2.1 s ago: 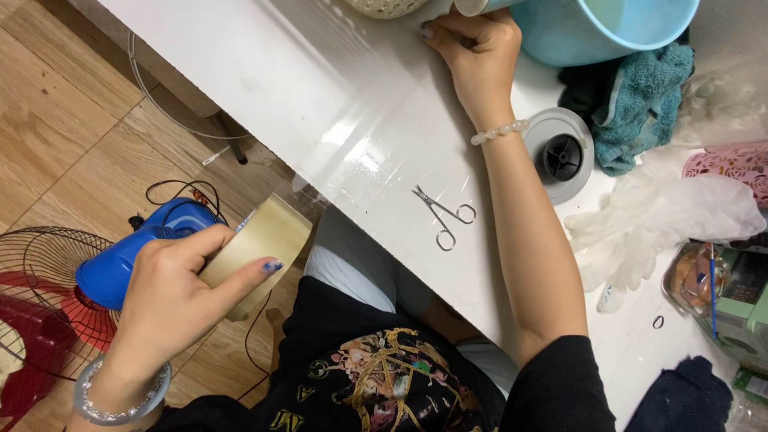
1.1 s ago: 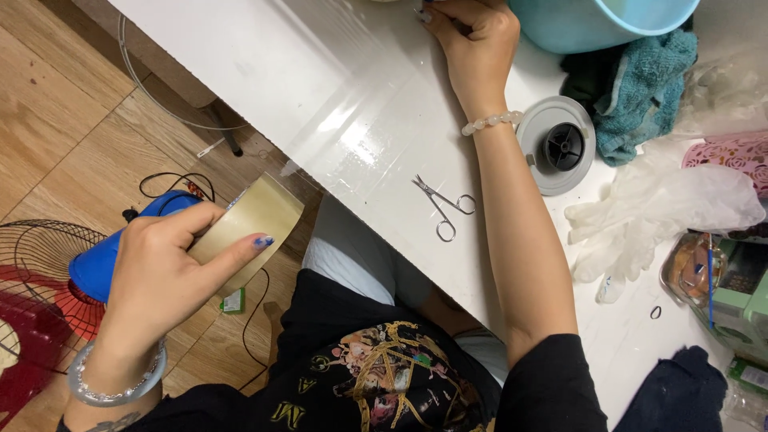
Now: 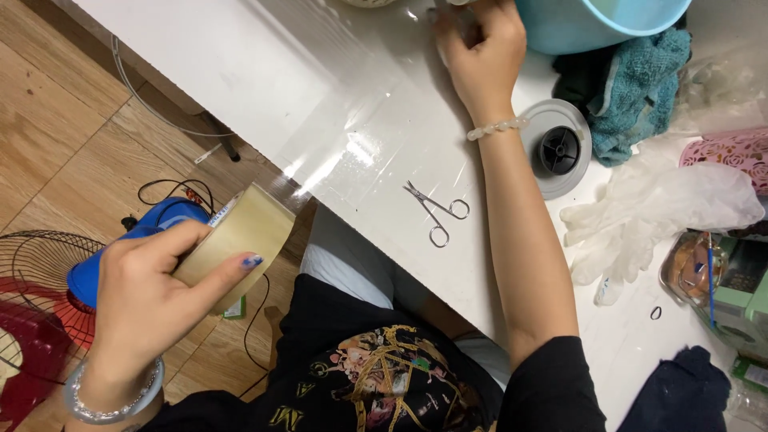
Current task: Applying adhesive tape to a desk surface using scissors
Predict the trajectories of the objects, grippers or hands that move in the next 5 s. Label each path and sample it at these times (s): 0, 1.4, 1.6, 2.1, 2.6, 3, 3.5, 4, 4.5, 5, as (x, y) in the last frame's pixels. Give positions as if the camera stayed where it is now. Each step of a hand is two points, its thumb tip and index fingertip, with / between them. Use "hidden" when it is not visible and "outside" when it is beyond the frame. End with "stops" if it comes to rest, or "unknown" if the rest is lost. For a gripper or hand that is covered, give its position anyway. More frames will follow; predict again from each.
roll of clear packing tape: (238, 246) (250, 258) (252, 251) (248, 246) (250, 249) (247, 246) stops
left hand: (245, 256)/(217, 251) (259, 271)/(223, 276) (267, 257)/(231, 268) (260, 250)/(225, 264) (261, 254)/(227, 267) (258, 252)/(223, 266) (255, 246)/(222, 261) (255, 246)/(226, 255) (262, 247)/(229, 255) (262, 247)/(227, 256)
right hand: (442, 11)/(460, 35) (447, 4)/(446, 13) (440, 16)/(438, 17) (434, 9)/(434, 24) (428, 11)/(428, 15) (427, 10)/(428, 13) (426, 13)/(427, 9) (431, 13)/(428, 13) (432, 87)/(409, 62) (361, 168)/(344, 115)

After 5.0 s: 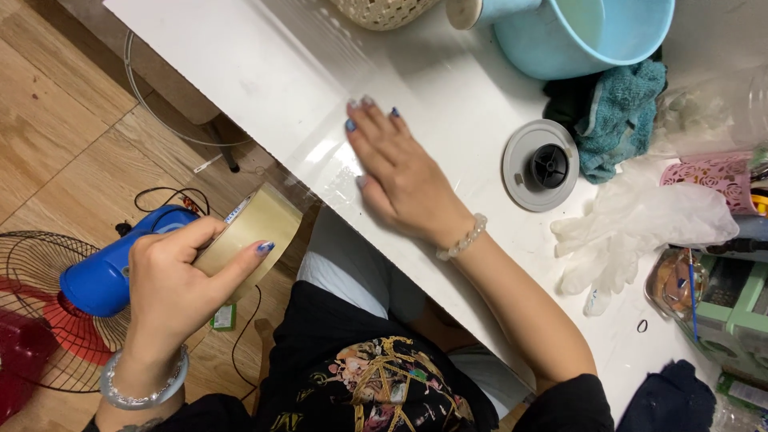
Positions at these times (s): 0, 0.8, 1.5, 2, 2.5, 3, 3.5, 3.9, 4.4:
roll of clear packing tape: (250, 239) (249, 242) (246, 237) (275, 212) (281, 205) (277, 208) (277, 205) (276, 209) (273, 216)
small metal scissors: (432, 220) (432, 220) (432, 220) (428, 228) (435, 286) (442, 323) (403, 324) (353, 330) (341, 273)
left hand: (262, 244)/(227, 252) (261, 245)/(230, 252) (257, 239)/(239, 249) (273, 233)/(261, 226) (274, 216)/(271, 212) (275, 204)/(263, 164) (286, 200)/(280, 164) (290, 200)/(284, 175) (291, 200)/(292, 186)
right hand: (360, 174)/(347, 123) (391, 110)/(364, 79) (317, 248)/(280, 221) (443, 251)/(430, 221) (449, 310)/(442, 284) (453, 330)/(458, 324) (414, 347)/(400, 311) (390, 327)/(361, 336) (337, 295)/(339, 270)

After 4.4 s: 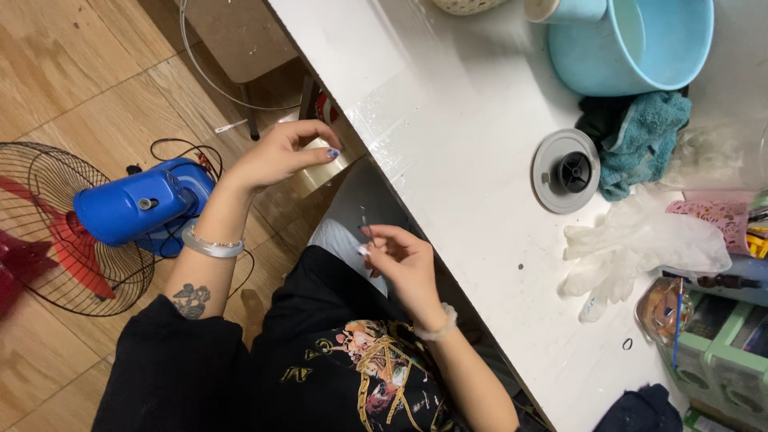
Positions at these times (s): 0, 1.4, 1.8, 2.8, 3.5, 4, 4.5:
small metal scissors: (368, 234) (364, 216) (369, 197) (368, 179) (362, 173) (356, 167) (354, 158)
right hand: (363, 252)/(367, 230) (354, 230)/(372, 204) (362, 207)/(382, 198) (365, 196)/(375, 187) (359, 191)/(370, 180) (350, 187)/(367, 175) (352, 181)/(365, 172)

